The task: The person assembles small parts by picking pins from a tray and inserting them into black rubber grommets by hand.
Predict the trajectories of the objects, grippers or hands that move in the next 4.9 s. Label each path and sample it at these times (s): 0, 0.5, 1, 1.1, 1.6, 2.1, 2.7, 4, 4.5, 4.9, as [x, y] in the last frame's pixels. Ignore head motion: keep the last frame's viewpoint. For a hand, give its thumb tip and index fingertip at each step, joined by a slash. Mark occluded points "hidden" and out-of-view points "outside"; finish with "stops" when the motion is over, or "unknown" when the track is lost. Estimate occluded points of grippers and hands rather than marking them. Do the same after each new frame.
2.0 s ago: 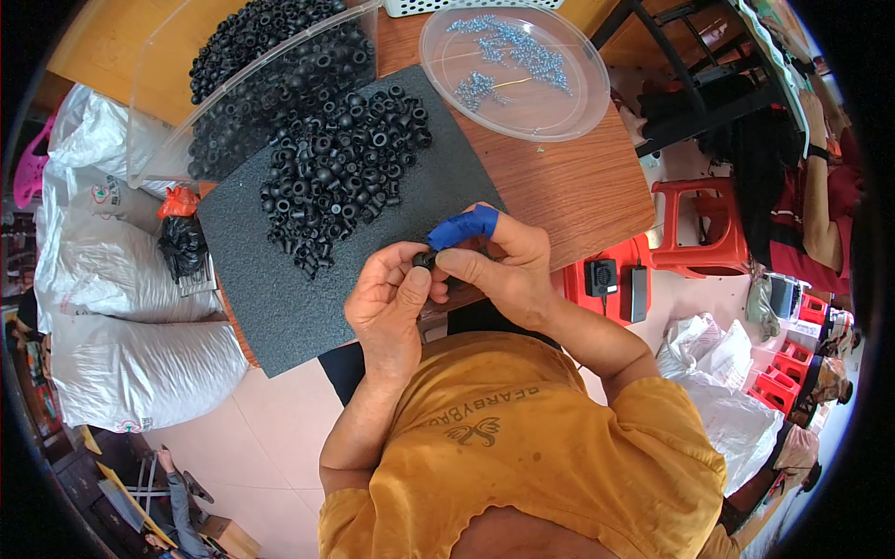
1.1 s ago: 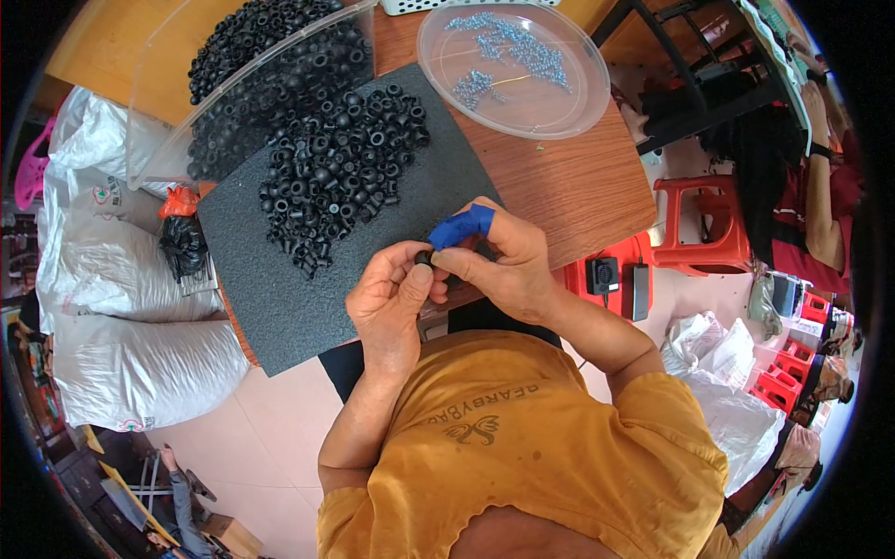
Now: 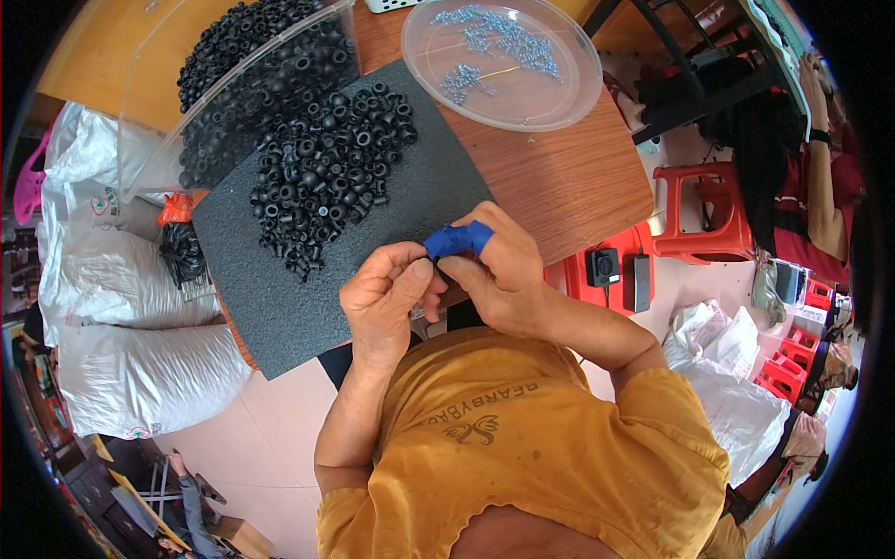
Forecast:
left hand: [422, 263]/[425, 249] [412, 247]/[418, 241] [410, 248]/[419, 244] [406, 247]/[421, 245] [416, 256]/[436, 258] [420, 254]/[440, 269] [421, 146]/[416, 106] [418, 187]/[418, 154] [418, 140]/[421, 110] [427, 165]/[419, 160]
right hand: [446, 262]/[448, 253] [432, 273]/[447, 246] [435, 269]/[456, 260] [440, 267]/[460, 256] [436, 274]/[464, 269] [445, 274]/[470, 270] outside [511, 119]/[520, 109] stops

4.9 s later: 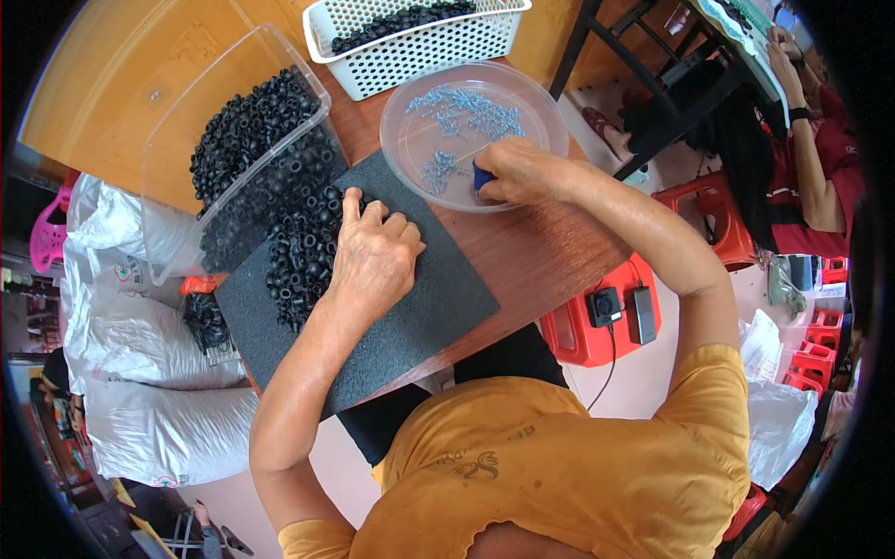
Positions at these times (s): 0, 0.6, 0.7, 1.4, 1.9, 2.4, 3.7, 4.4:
black rubber grommet: hidden hidden hidden hidden hidden [408, 321] [414, 335] [407, 346]
small metal pin: hidden hidden hidden [446, 262] [446, 266] [429, 309] hidden hidden
left hand: [415, 243]/[407, 240] [442, 312]/[441, 287] [444, 326]/[445, 308] [424, 290]/[422, 270] [433, 308]/[430, 297] [411, 326]/[401, 306] [422, 342]/[407, 321] [411, 355]/[405, 337]
right hand: [491, 190]/[498, 180] [489, 175]/[501, 168] [483, 180]/[495, 173] [460, 260]/[459, 251] [462, 269]/[467, 260] [448, 310]/[448, 299] [421, 334]/[425, 318] [416, 336]/[426, 334]

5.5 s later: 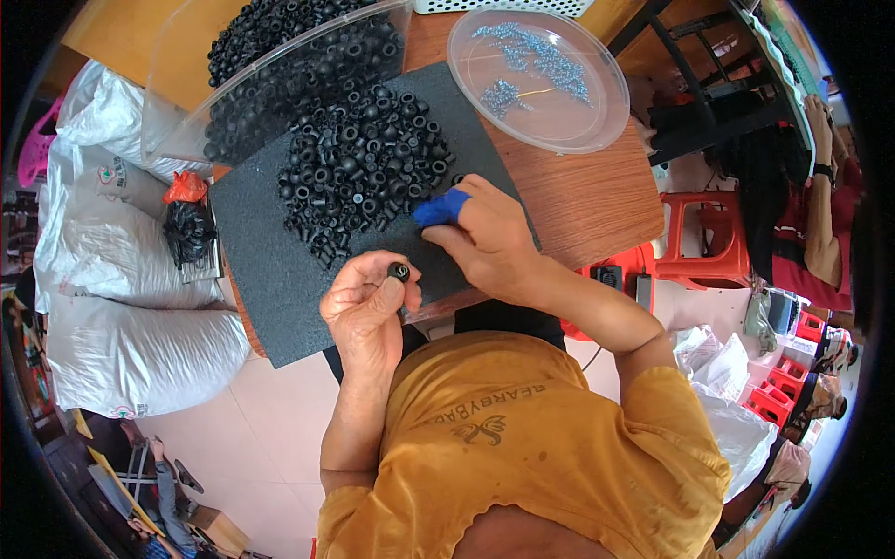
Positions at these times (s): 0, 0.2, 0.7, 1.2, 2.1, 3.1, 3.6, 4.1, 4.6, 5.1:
black rubber grommet: [399, 273] [402, 259] [396, 257] [398, 246] [420, 249] [435, 259] [442, 261] stops
small black plug: hidden hidden [430, 229] [423, 245] hidden [455, 271] [455, 259] [454, 255] hidden hidden
small metal pin: [400, 271] [403, 257] [399, 255] [401, 244] [423, 246] [438, 258] hidden hidden hidden hidden
left hand: [398, 279]/[397, 260] [399, 263]/[397, 248] [394, 259]/[391, 247] [397, 249]/[395, 233] [417, 254]/[412, 233] [433, 268]/[428, 244] [445, 269]/[440, 245] [445, 268]/[440, 246] [448, 270]/[440, 248] [452, 267]/[446, 245]
right hand: [436, 233]/[437, 221] [442, 230]/[437, 213] [447, 238]/[442, 216] [438, 258]/[444, 237] [440, 277]/[448, 258] [463, 277]/[471, 256] [470, 261]/[473, 240] [468, 254]/[472, 237] [469, 258]/[476, 239] [468, 258]/[473, 245]

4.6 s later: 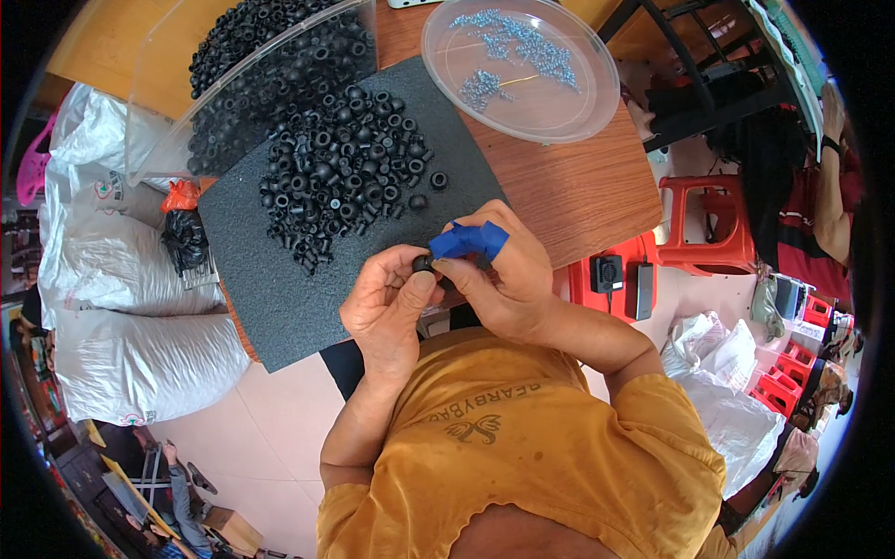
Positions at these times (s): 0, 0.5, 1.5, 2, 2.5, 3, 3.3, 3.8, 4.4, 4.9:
left hand: [427, 272]/[419, 250] [431, 269]/[425, 246] [429, 265]/[429, 253] [419, 252]/[420, 245] [414, 253]/[434, 262] [422, 262]/[441, 263] [422, 261]/[443, 266] [418, 235]/[422, 212] [423, 209]/[427, 189] [414, 235]/[424, 215]
right hand: [446, 260]/[452, 241] [446, 260]/[449, 247] [457, 265]/[453, 242] [434, 276]/[453, 258] [439, 266]/[472, 260] [443, 278]/[471, 266] [445, 279]/[474, 276] [494, 144]/[533, 143] outside [507, 103]/[524, 97]

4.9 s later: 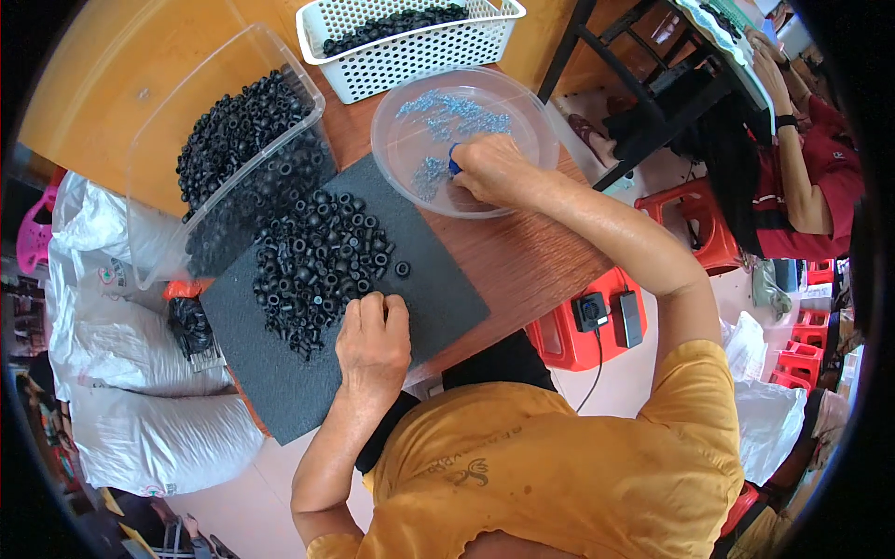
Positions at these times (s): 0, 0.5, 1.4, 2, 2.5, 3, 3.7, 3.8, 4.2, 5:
left hand: [389, 317]/[394, 299] [392, 329]/[385, 313] [393, 334]/[384, 321] [394, 330]/[385, 318] [392, 328]/[383, 316] [377, 329]/[376, 311] [383, 331]/[381, 314] [386, 330]/[385, 311] [395, 336]/[397, 321] [391, 330]/[395, 318]
right hand: [458, 179]/[472, 169] [475, 170]/[480, 167] [454, 182]/[459, 173] [453, 183]/[458, 177] [453, 178]/[458, 173] [399, 308]/[400, 288] [417, 326]/[405, 318] [422, 332]/[401, 322] [430, 336]/[402, 328] [402, 251]/[396, 238]

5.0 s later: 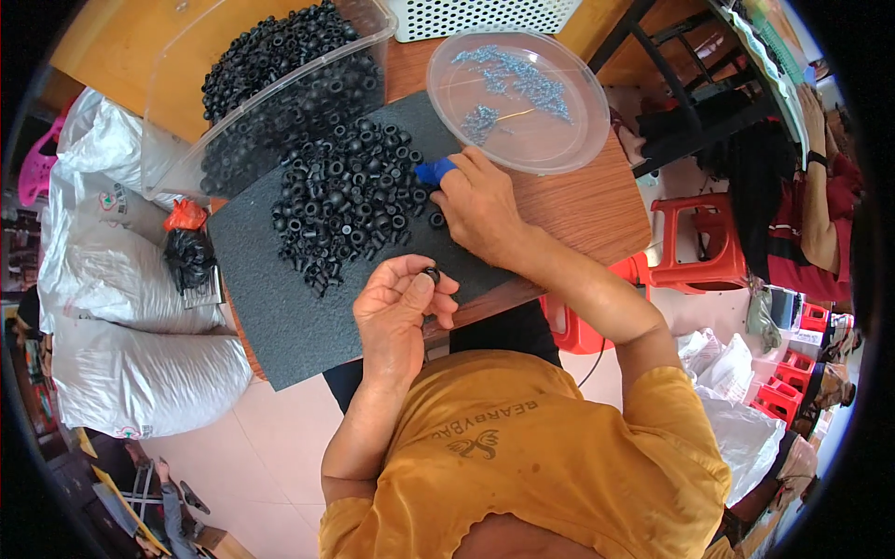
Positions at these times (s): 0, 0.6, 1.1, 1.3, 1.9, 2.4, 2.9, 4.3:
black rubber grommet: [431, 275] [420, 268] [416, 270] [413, 272] [426, 280] [432, 289] [431, 290] [436, 281]
left hand: [423, 273]/[427, 262] [412, 268]/[420, 257] [412, 273]/[413, 260] [410, 278]/[409, 263] [425, 287]/[424, 266] [438, 297]/[429, 272] [435, 297]/[430, 275] [428, 284]/[432, 276]
right hand: [441, 195]/[439, 179] [446, 269]/[445, 248] [440, 293]/[434, 271] [433, 300]/[433, 278] [455, 276]/[456, 264] [456, 276]/[457, 264] [449, 285]/[451, 271] [438, 310]/[460, 291]

